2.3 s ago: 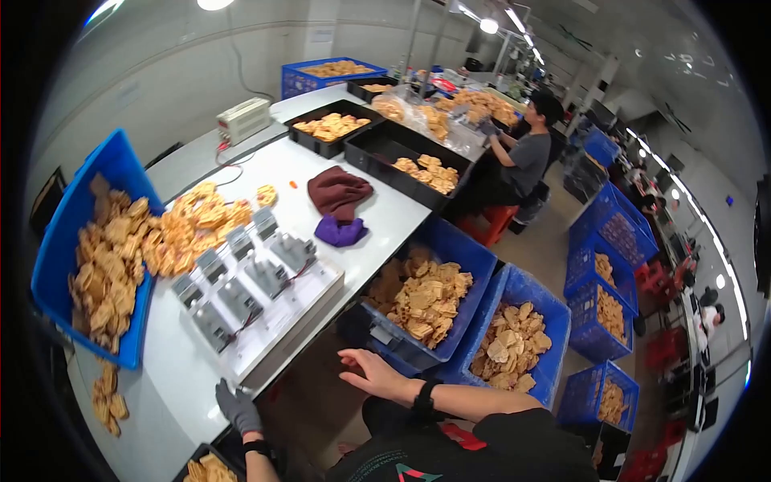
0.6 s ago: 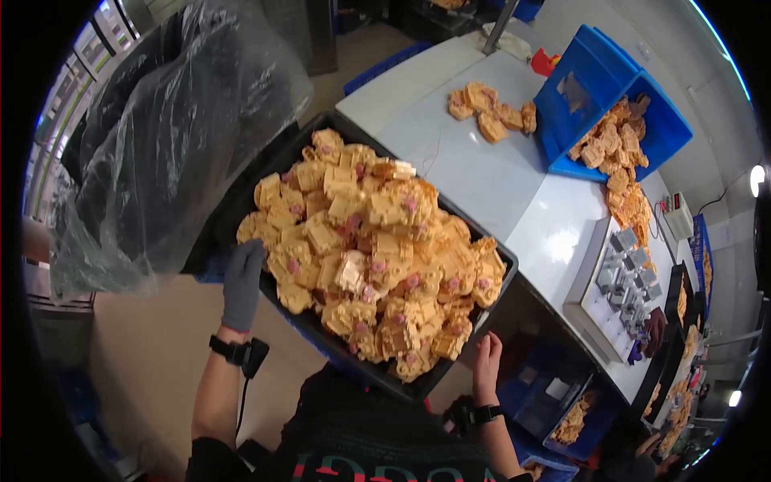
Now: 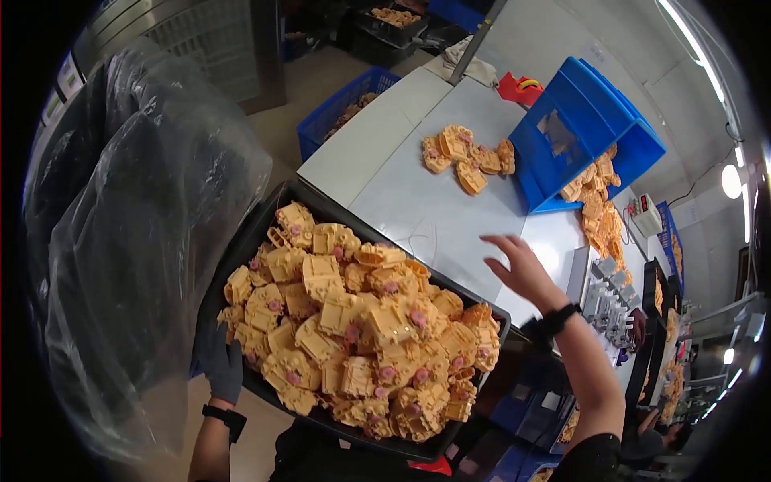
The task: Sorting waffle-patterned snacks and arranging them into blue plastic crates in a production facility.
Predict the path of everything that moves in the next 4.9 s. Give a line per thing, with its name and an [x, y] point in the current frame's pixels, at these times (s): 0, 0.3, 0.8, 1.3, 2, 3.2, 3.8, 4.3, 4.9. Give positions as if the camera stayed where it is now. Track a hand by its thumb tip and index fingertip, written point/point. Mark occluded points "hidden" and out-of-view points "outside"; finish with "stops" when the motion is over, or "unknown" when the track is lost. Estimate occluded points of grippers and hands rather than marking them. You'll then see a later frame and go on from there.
small bunch of tan plastic housings: [463, 159] [466, 144] [502, 199] [547, 228] [563, 236] hidden hidden hidden hidden
small bunch of tan plastic housings: [485, 158] [485, 158] [485, 158] [485, 158] [485, 146] [535, 238] [549, 253] [545, 269] [545, 269]
left hand: [232, 345]/[221, 325] [236, 350]/[222, 335] [227, 353]/[216, 335] [214, 355]/[205, 341] [223, 363]/[217, 348] [218, 350]/[211, 337] [219, 349]/[213, 331] [222, 305]/[214, 282] [230, 278]/[225, 273]
right hand: [489, 262]/[486, 240] [423, 166]/[413, 135] [471, 208]/[468, 193] [535, 265]/[527, 253] [457, 147]/[466, 124] [538, 251]/[544, 230] [539, 267]/[543, 257] [504, 376]/[497, 371] [493, 371]/[479, 364]

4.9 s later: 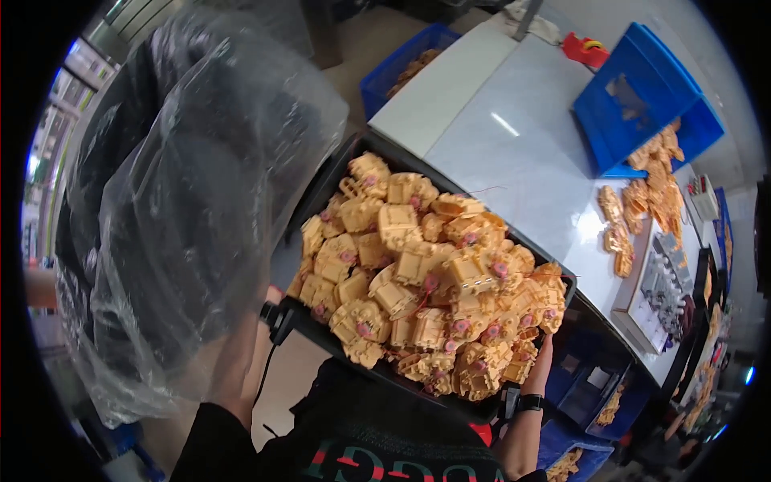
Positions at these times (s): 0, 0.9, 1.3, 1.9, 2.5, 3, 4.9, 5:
black tray heaped with tan plastic parts: [422, 275] [430, 287] [437, 283] [436, 266] [437, 260] [439, 252] [415, 307] [415, 307]
left hand: [295, 233]/[289, 228] [283, 222]/[284, 219] [292, 212]/[293, 211] [284, 209]/[288, 207] [291, 203]/[287, 189] [329, 346]/[317, 329] [382, 425]/[389, 404] [382, 423]/[388, 403]
right hand: [550, 334]/[538, 326] [548, 340]/[535, 345] [563, 339]/[549, 346] [558, 325]/[545, 315] [569, 310]/[556, 296] [575, 307]/[559, 295] [405, 446]/[403, 432] [403, 445]/[401, 431]

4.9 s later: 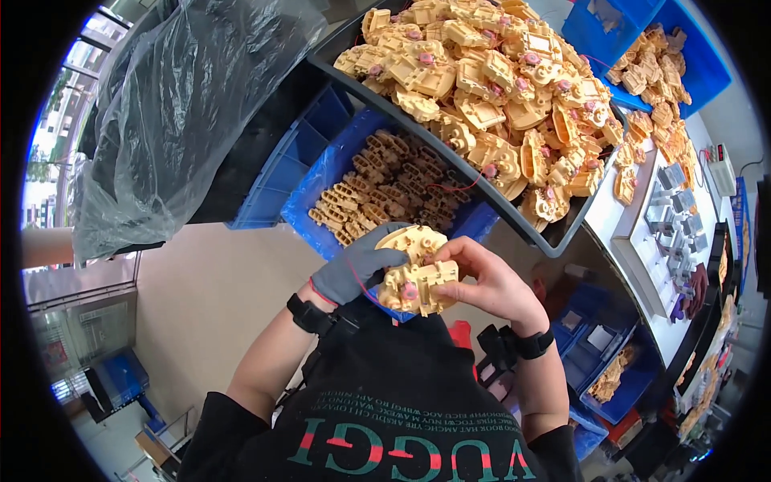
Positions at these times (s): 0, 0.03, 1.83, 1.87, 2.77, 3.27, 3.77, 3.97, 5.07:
tan plastic gearbox housing: [410, 242] [409, 243] [303, 233] [309, 235] [329, 242] [329, 238] [355, 255] [362, 255] hidden
tan plastic gearbox housing: [419, 287] [416, 285] [312, 246] [318, 249] [357, 229] [353, 230] [377, 245] [379, 244] hidden
tan plastic gearbox housing: hidden hidden [546, 162] [550, 161] [398, 232] [394, 226] [392, 237] [393, 238] hidden
left hand: [404, 254]/[416, 229] [404, 253]/[416, 229] [279, 246]/[314, 218] [283, 250]/[317, 220] [367, 262]/[316, 227] [357, 256]/[314, 225] [373, 276]/[349, 250] [374, 272]/[354, 249] [418, 202]/[414, 180]
right hand: [444, 282]/[441, 257] [439, 282]/[438, 257] [555, 174]/[565, 157] [559, 174]/[568, 156] [408, 249]/[410, 225] [403, 241]/[406, 223] [383, 245]/[392, 237] [381, 243]/[394, 241] [423, 172]/[434, 164]

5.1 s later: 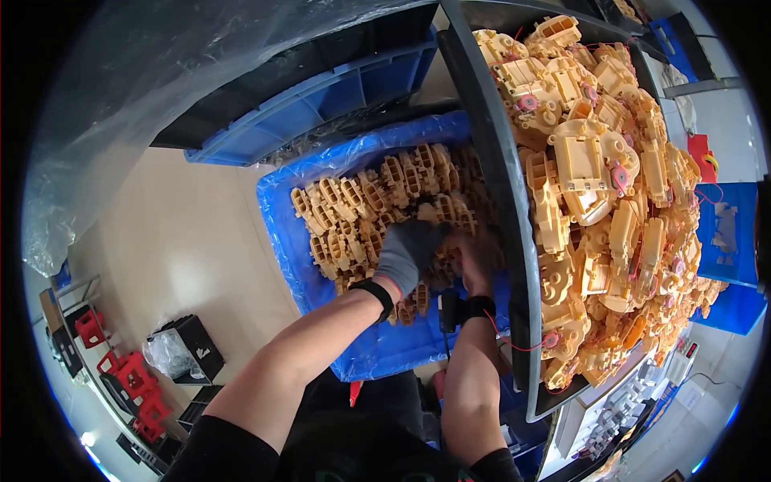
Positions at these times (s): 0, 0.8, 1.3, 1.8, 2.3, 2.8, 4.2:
black tray heaped with tan plastic parts: [584, 199] [584, 199] [584, 199] [589, 210] [591, 225] [592, 223] [608, 229]
left hand: [431, 252]/[442, 225] [419, 251]/[432, 226] [527, 270]/[513, 239] [521, 225]/[504, 171] [537, 205]/[532, 167] [536, 207]/[527, 161] [559, 231]/[577, 181]
right hand: [459, 225]/[472, 213] [452, 216]/[469, 204] [439, 359]/[442, 341] [562, 382]/[577, 374] [562, 367]/[569, 365] [567, 366]/[571, 362] [564, 324]/[590, 307]

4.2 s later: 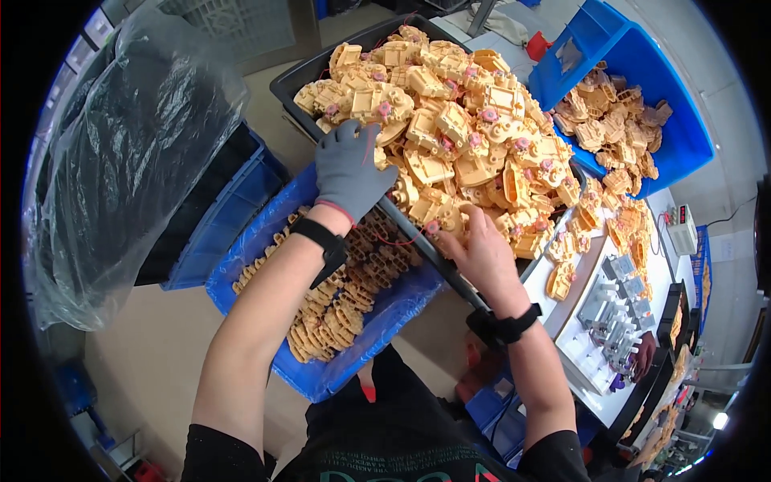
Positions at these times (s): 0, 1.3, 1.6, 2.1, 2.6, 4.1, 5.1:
tan plastic gearbox housing: [376, 147] [328, 330] [305, 344] [262, 375] [266, 361] [277, 339] [339, 275]
tan plastic gearbox housing: [448, 219] [345, 320] [320, 334] [291, 369] [291, 362] [299, 335] [350, 282]
tan plastic gearbox housing: hidden hidden hidden hidden hidden [339, 349] [361, 282]
left hand: [389, 167]/[375, 126] [318, 339]/[314, 300] [292, 349]/[285, 311] [237, 367]/[244, 339] [254, 352]/[276, 329] [288, 350]/[296, 301] [334, 269]/[334, 256]
right hand: [444, 235]/[467, 212] [355, 325]/[349, 285] [331, 335]/[323, 298] [289, 379]/[280, 335] [309, 357]/[310, 331] [360, 343]/[328, 349] [348, 267]/[369, 253]

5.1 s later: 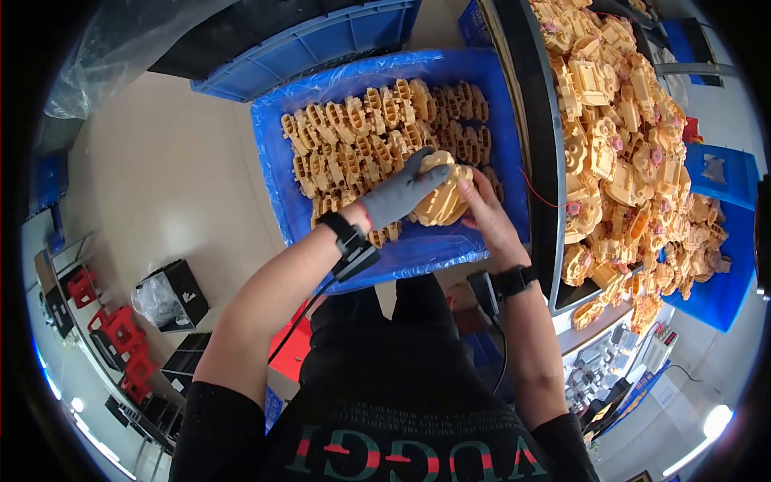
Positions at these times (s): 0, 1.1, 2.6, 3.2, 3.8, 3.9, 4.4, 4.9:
tan plastic gearbox housing: [453, 201] [422, 197] hidden hidden hidden hidden hidden hidden
tan plastic gearbox housing: hidden hidden [586, 219] [561, 232] [488, 179] [474, 178] [475, 214] [456, 185]
tan plastic gearbox housing: hidden hidden [575, 263] [582, 254] [492, 220] [478, 216] [483, 250] [451, 226]
left hand: [444, 174]/[435, 156] [412, 229]/[410, 194] [567, 229]/[593, 200] [557, 254]/[571, 201] [446, 194]/[486, 172] [424, 191]/[455, 159] [458, 259]/[456, 183] [427, 200]/[468, 193]
right hand: [461, 182]/[468, 174] [420, 207]/[436, 188] [592, 273]/[603, 251] [609, 274]/[603, 239] [513, 249]/[508, 209] [489, 243]/[486, 206] [482, 263]/[507, 207] [524, 235]/[545, 191]

